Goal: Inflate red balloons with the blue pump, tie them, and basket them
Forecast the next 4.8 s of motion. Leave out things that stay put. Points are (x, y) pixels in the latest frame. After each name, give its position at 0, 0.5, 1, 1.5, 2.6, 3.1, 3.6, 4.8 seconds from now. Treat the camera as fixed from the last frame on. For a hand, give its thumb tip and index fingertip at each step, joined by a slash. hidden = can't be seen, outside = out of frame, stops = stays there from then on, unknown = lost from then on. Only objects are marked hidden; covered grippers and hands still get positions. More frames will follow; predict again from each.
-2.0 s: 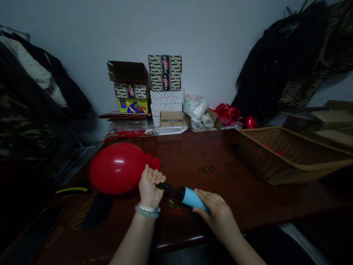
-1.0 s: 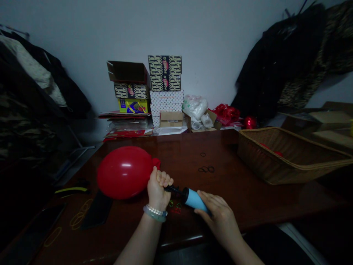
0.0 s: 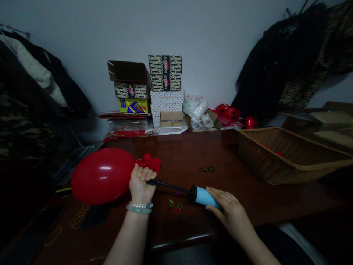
inflated red balloon: (103, 176) (113, 174) (121, 170) (101, 176) (115, 169) (100, 174) (107, 172) (109, 175)
blue hand pump: (199, 195) (194, 195) (186, 195) (198, 195) (183, 194) (197, 196) (188, 194) (201, 197)
left hand: (140, 162)/(139, 177) (148, 164)/(146, 179) (154, 165)/(154, 182) (138, 163)/(137, 179) (149, 164)/(150, 180) (138, 163)/(137, 178) (145, 163)/(144, 178) (144, 164)/(143, 179)
right hand: (209, 205)/(207, 189) (203, 204)/(201, 189) (192, 204)/(191, 189) (207, 204)/(204, 189) (189, 203)/(188, 187) (206, 206)/(203, 190) (196, 202)/(195, 187) (211, 205)/(208, 191)

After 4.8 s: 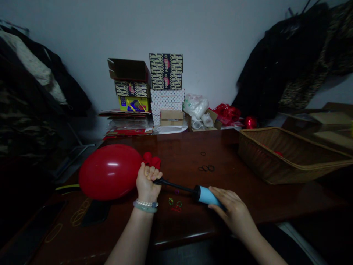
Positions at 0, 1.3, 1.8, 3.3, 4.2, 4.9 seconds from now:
inflated red balloon: (111, 172) (107, 173) (119, 169) (116, 170) (106, 170) (114, 170)
blue hand pump: (202, 195) (196, 198) (193, 196) (195, 196) (194, 195) (189, 192)
left hand: (146, 161)/(145, 176) (145, 161)/(144, 176) (153, 163)/(152, 178) (153, 163)/(151, 178) (144, 161)/(144, 176) (150, 162)/(149, 177)
right hand: (212, 203)/(209, 189) (205, 208)/(204, 192) (202, 205)/(200, 191) (204, 204)/(201, 190) (204, 205)/(202, 190) (197, 201)/(195, 186)

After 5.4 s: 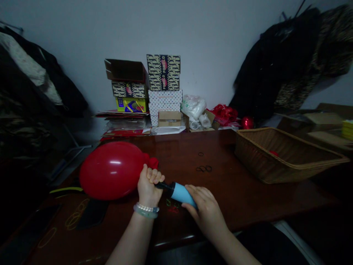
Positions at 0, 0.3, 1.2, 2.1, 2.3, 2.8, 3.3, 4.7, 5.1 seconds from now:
inflated red balloon: (113, 170) (101, 172) (114, 168) (102, 172) (106, 173) (109, 172) (109, 170) (114, 166) (97, 173)
blue hand pump: (179, 193) (183, 194) (181, 194) (196, 197) (197, 196) (184, 194) (185, 196) (180, 193) (190, 196)
left hand: (148, 164)/(148, 179) (140, 163)/(140, 178) (150, 164)/(148, 179) (143, 164)/(141, 178) (144, 165)/(143, 179) (151, 165)/(150, 181) (150, 165)/(149, 180) (151, 165)/(150, 179) (143, 164)/(142, 177)
right hand: (185, 202)/(185, 187) (191, 204)/(190, 188) (188, 203)/(187, 189) (206, 208)/(204, 192) (206, 205)/(204, 191) (190, 202)/(189, 188) (192, 206)/(191, 191) (186, 201)/(185, 187) (199, 206)/(197, 191)

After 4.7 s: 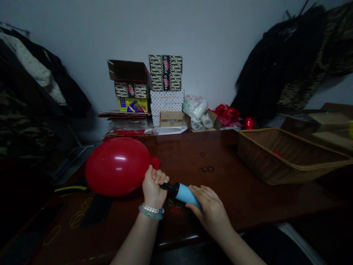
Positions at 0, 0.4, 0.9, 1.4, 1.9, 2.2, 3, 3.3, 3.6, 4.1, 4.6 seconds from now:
inflated red balloon: (118, 166) (102, 173) (110, 172) (117, 170) (113, 169) (106, 171) (117, 171) (118, 168) (109, 170) (106, 173) (112, 172)
blue hand pump: (184, 194) (193, 197) (200, 197) (185, 195) (188, 197) (197, 200) (186, 196) (184, 195) (188, 195) (200, 196) (189, 195)
left hand: (154, 165)/(153, 179) (146, 164)/(145, 177) (149, 165)/(147, 178) (155, 166)/(154, 180) (152, 164)/(150, 179) (146, 163)/(145, 177) (156, 165)/(154, 180) (155, 165)/(154, 180) (151, 164)/(150, 178) (146, 164)/(144, 177) (155, 166)/(152, 179)
right hand: (189, 202)/(188, 188) (203, 207)/(200, 191) (209, 206)/(206, 193) (191, 203)/(190, 190) (196, 207)/(194, 192) (207, 210)/(204, 195) (193, 205)/(192, 190) (190, 204)/(189, 190) (196, 205)/(195, 190) (211, 206)/(208, 191) (196, 204)/(195, 190)

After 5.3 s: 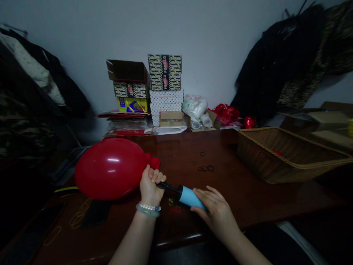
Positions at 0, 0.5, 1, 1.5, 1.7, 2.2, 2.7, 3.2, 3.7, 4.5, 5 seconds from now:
inflated red balloon: (111, 169) (111, 172) (118, 173) (114, 170) (111, 167) (106, 172) (110, 172) (119, 169) (114, 167) (66, 186) (125, 156)
blue hand pump: (186, 196) (203, 201) (194, 198) (189, 198) (193, 199) (202, 198) (193, 196) (186, 195) (185, 196) (206, 191) (224, 178)
left hand: (151, 164)/(150, 178) (152, 165)/(150, 179) (159, 167)/(158, 182) (158, 166)/(158, 181) (152, 164)/(151, 179) (149, 164)/(148, 178) (152, 164)/(151, 179) (157, 165)/(157, 181) (156, 165)/(157, 181) (137, 162)/(138, 176) (159, 163)/(158, 181)
right hand: (194, 206)/(193, 191) (214, 211)/(210, 196) (203, 208)/(199, 193) (197, 208)/(195, 193) (204, 209)/(201, 194) (211, 208)/(208, 194) (202, 205)/(199, 191) (192, 203)/(191, 190) (191, 206)/(190, 191) (215, 201)/(212, 187) (232, 189)/(232, 177)

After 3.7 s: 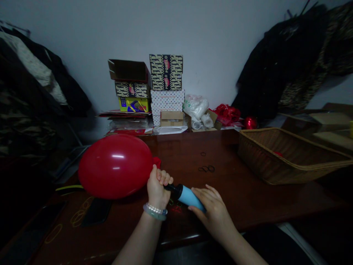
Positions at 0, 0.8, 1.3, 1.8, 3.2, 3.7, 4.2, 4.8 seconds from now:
inflated red balloon: (116, 166) (68, 184) (127, 155) (137, 154) (158, 143) (187, 146) (209, 173) (203, 162)
blue hand pump: (186, 196) (207, 191) (225, 179) (226, 171) (240, 184) stops
left hand: (157, 164)/(158, 180) (138, 161)/(139, 175) (160, 163)/(159, 180) (172, 164)/(172, 183) (183, 171)/(179, 190) (174, 185)/(172, 190) unknown
right hand: (192, 206)/(191, 191) (216, 201)/(213, 187) (233, 189)/(233, 177) (232, 177)/(231, 168) (212, 188)/(203, 181) (209, 170)/(231, 126) (232, 169)/(233, 140) (260, 155)/(238, 148)

